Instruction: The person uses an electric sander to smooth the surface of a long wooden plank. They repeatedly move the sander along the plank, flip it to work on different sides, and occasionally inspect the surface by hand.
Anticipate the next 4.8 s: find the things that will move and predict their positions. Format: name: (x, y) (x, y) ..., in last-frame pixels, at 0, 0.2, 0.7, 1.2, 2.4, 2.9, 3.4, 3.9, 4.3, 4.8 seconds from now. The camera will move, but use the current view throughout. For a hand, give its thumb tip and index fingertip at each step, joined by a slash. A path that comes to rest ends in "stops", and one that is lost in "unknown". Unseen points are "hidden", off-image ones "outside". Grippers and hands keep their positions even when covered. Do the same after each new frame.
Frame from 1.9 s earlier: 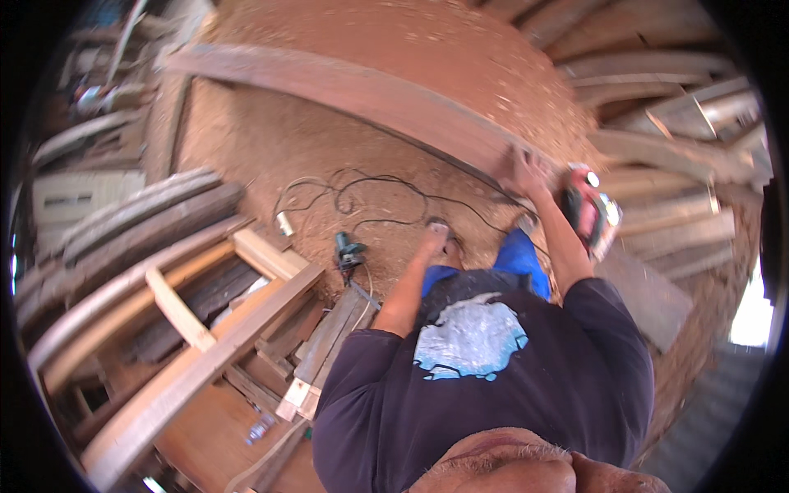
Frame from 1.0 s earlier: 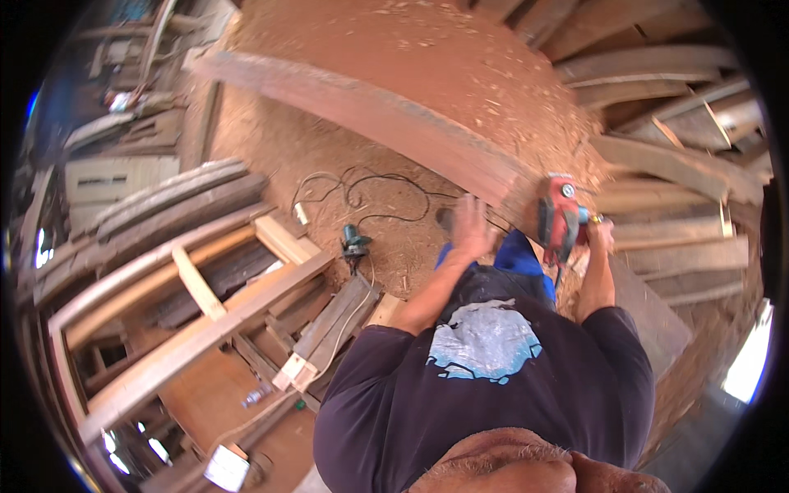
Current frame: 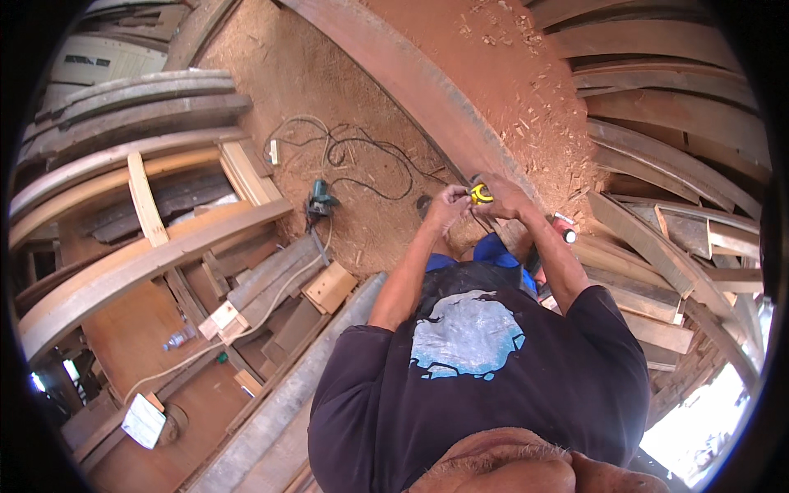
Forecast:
long reddish wooden plank: (401, 76) (401, 76) (401, 76) (401, 76) (401, 76) (401, 76) (401, 76) (366, 40) (361, 45) (342, 62)
yellow and black tape measure: (481, 194) (487, 157) (494, 118) (493, 118) (574, 268) (563, 275) hidden hidden hidden hidden
left hand: (469, 196)/(469, 192) (451, 176)/(450, 176) (443, 155)/(442, 158) (442, 157)/(440, 160) (437, 188)/(431, 186) (426, 210)/(421, 211) (436, 218)/(431, 217) (444, 225)/(434, 217) (483, 189)/(466, 188) (450, 200)/(432, 206)
right hand: (479, 210)/(478, 180) (489, 171)/(485, 146) (497, 129)/(494, 107) (496, 131)/(493, 108) (569, 265)/(578, 274) (578, 264)/(586, 267) (525, 169)/(542, 153) (501, 186)/(519, 167) (503, 190)/(525, 173) (463, 211)/(484, 205)

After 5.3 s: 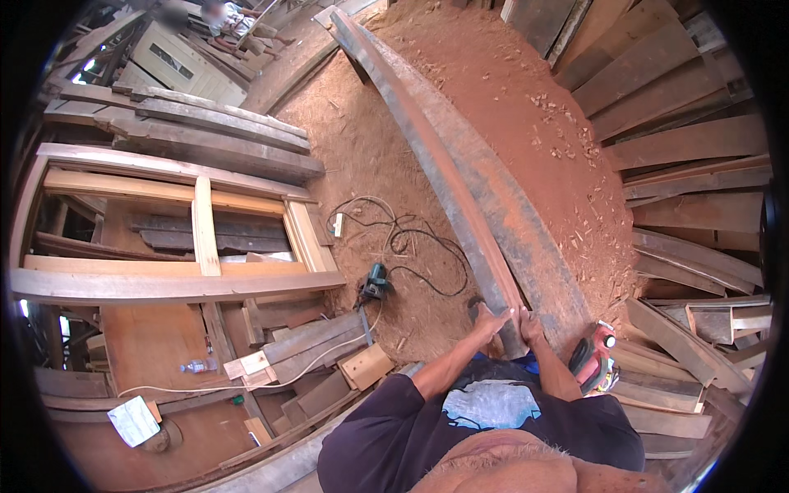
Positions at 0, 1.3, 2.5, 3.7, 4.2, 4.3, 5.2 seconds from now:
long reddish wooden plank: (432, 154) (447, 154) (446, 148) hidden (455, 161) (453, 161) (462, 163)
left hand: (511, 309)/(490, 308) (487, 311)/(482, 304) (459, 315)/(455, 314) (462, 314)/(459, 311) unknown
right hand: (522, 307)/(521, 319) (508, 334)/(528, 320) (508, 334)/(532, 317) unknown

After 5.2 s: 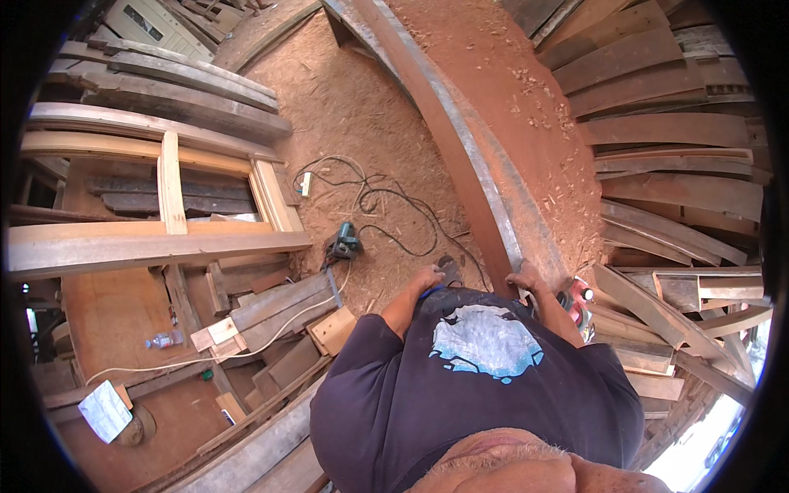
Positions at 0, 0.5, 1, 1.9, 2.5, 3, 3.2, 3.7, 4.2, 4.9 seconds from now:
long reddish wooden plank: (444, 123) (444, 141) (433, 145) (435, 144) (436, 153) (438, 150) (417, 149) (427, 148) (490, 106) (597, 94)
left hand: (446, 275)/(440, 269) (471, 287)/(452, 274) (459, 291)/(448, 287) (471, 293)/(461, 280) (479, 295)/(465, 276) (485, 290)/(469, 273) (466, 297)/(454, 281) (483, 291)/(470, 277) (522, 270)/(538, 239) (529, 227)/(559, 166)
right hand: (507, 277)/(522, 265) (492, 276)/(499, 270) (468, 281)/(472, 283) (483, 277)/(500, 276) (488, 277)/(499, 277) (491, 274)/(497, 280) (475, 281)/(483, 283) (487, 276)/(494, 278) (625, 285)/(590, 247) (701, 264)/(668, 169)

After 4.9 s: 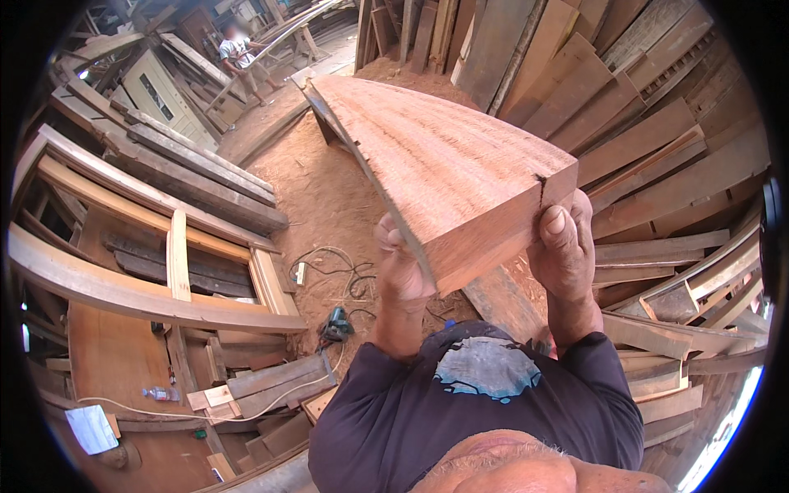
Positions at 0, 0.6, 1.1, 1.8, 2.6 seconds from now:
long reddish wooden plank: (413, 142) (391, 140) (395, 158) (404, 214) (411, 258)
left hand: (393, 244)/(423, 202) (380, 283)/(407, 248) (375, 291)/(407, 253) (426, 321)/(452, 303) (464, 342)/(443, 340)
right hand: (551, 221)/(514, 169) (489, 276)/(468, 151) (494, 274)/(480, 167) (499, 306)/(488, 289) (467, 336)/(455, 351)

